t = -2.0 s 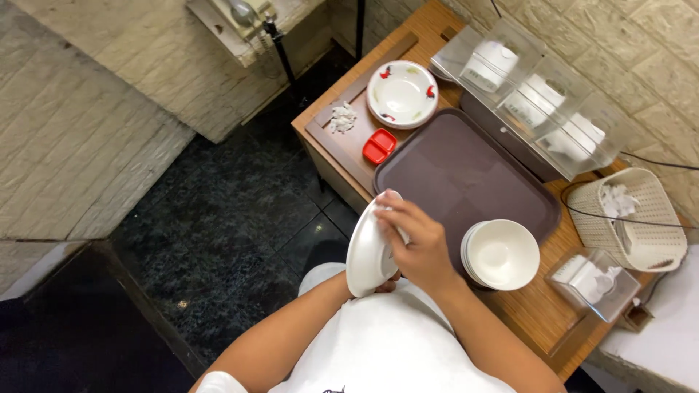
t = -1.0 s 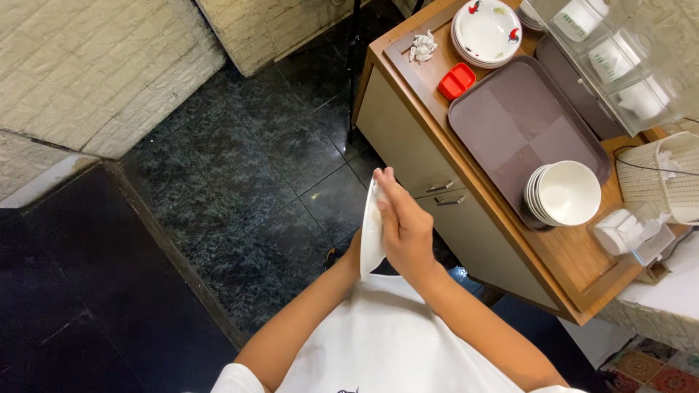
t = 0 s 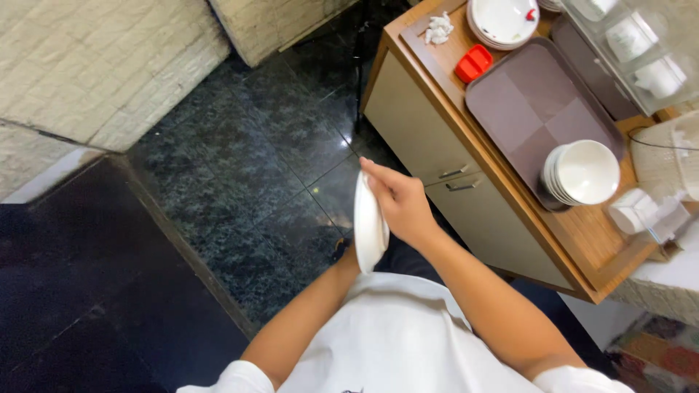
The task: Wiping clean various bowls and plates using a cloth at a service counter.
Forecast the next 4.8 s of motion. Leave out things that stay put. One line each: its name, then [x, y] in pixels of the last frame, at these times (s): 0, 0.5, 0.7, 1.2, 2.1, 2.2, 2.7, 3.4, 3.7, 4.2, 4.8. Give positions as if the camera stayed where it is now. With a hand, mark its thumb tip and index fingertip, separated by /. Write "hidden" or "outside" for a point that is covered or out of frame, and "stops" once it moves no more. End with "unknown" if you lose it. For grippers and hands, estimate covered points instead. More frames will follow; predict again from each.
white rooster-pattern plate: [369, 223] [325, 176] [337, 179] [354, 193] [367, 204] [364, 201] [356, 197] [356, 180] [351, 167] [366, 192] [362, 197]
left hand: [381, 200]/[384, 176] [332, 150]/[361, 130] [345, 148]/[369, 131] [367, 165]/[395, 156] [385, 181]/[409, 173] [396, 192]/[397, 166] [380, 174]/[405, 168] [365, 151]/[392, 143] [364, 143]/[387, 126] [378, 175]/[396, 168] [378, 170]/[393, 157]
right hand: [373, 180]/[363, 160] [378, 193]/[374, 172] [358, 210]/[346, 189] [353, 225]/[330, 208] [391, 196]/[368, 172] [394, 190]/[376, 165] [398, 198]/[380, 175] [401, 172]/[395, 155] [398, 203]/[391, 185] [375, 189]/[366, 162] [402, 176]/[395, 159]

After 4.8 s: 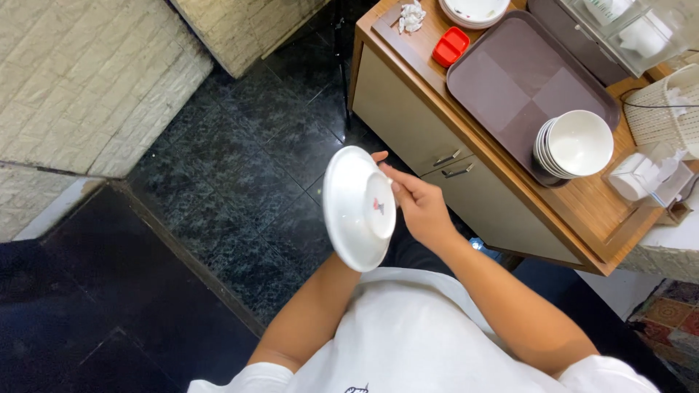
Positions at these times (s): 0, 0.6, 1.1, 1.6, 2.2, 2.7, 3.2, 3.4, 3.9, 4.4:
white rooster-pattern plate: [359, 209] [382, 220] [340, 187] [477, 206] [576, 178] [543, 102] [516, 115] stops
white rooster-pattern plate: [475, 7] [475, 7] [475, 7] [475, 7] [475, 7] [475, 7] [475, 7] [475, 7] [471, 15] outside
left hand: [370, 181]/[384, 165] [379, 186]/[373, 179] [396, 192]/[383, 183] [454, 179]/[454, 194] [546, 151]/[528, 156] [508, 102]/[502, 102] [483, 123]/[469, 124] [479, 59]/[467, 62] [449, 1]/outside outside
right hand: [395, 184]/[387, 168] [382, 187]/[362, 169] [389, 232]/[373, 220] [492, 216]/[489, 208] [620, 206]/[601, 212] [578, 113]/[576, 121] [545, 119]/[545, 124] [531, 61]/[531, 75] [481, 43]/[491, 55] [517, 19]/[511, 23]

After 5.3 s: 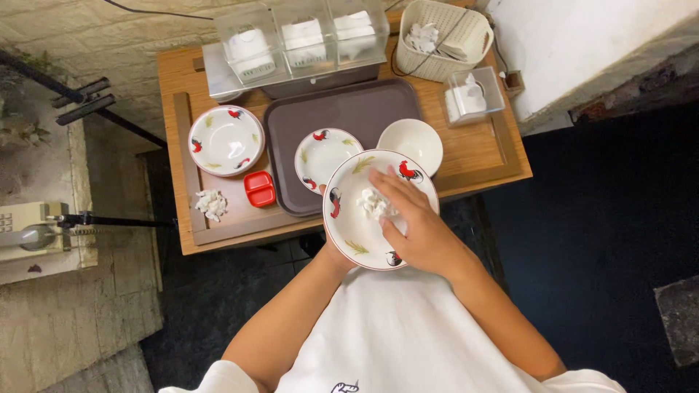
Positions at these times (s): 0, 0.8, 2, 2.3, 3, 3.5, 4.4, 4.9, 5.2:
white rooster-pattern plate: [380, 209] [445, 275] [402, 265] [356, 224] [297, 172] [282, 159] [272, 146] [264, 146] [285, 149]
small white wiping tissue: [376, 204] [464, 297] [385, 299] [337, 212] [288, 183] [256, 164] [258, 113] [260, 122] [236, 121]
left hand: [330, 184]/[380, 175] [388, 273]/[436, 254] [348, 269]/[395, 251] [299, 225]/[346, 200] [234, 167]/[293, 150] [225, 162]/[272, 142] [217, 152]/[266, 128] [209, 151]/[259, 125] [231, 152]/[276, 134]
right hand: [383, 219]/[372, 182] [467, 317]/[444, 295] [396, 300]/[387, 290] [355, 240]/[332, 224] [277, 190]/[257, 167] [265, 180]/[247, 164] [269, 130]/[251, 120] [265, 126]/[252, 113] [243, 128]/[231, 113]

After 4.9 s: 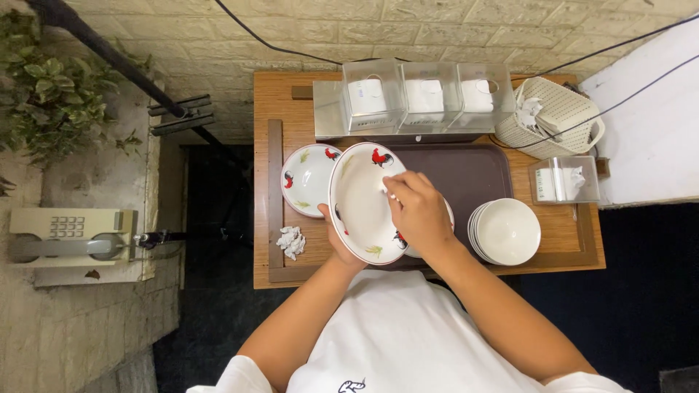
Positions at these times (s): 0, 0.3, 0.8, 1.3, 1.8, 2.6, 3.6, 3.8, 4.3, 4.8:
white rooster-pattern plate: [371, 203] [387, 205] [384, 210] [368, 199] [357, 197] [428, 241] [495, 335] [533, 357] outside outside
small white wiping tissue: [388, 190] [369, 189] [350, 210] [355, 237] [431, 206] [490, 250] outside outside outside outside
left hand: [320, 205]/[369, 180] [335, 204]/[379, 188] [338, 201]/[378, 189] [329, 207]/[373, 195] [333, 196]/[372, 180] [400, 220]/[394, 213] [542, 311]/[561, 313] [553, 331]/[577, 340] [554, 379]/[574, 390] outside
right hand: [391, 194]/[382, 180] [374, 197]/[367, 181] [369, 216]/[352, 204] [372, 235]/[354, 226] [426, 213]/[420, 198] [499, 262]/[495, 245] outside outside outside outside

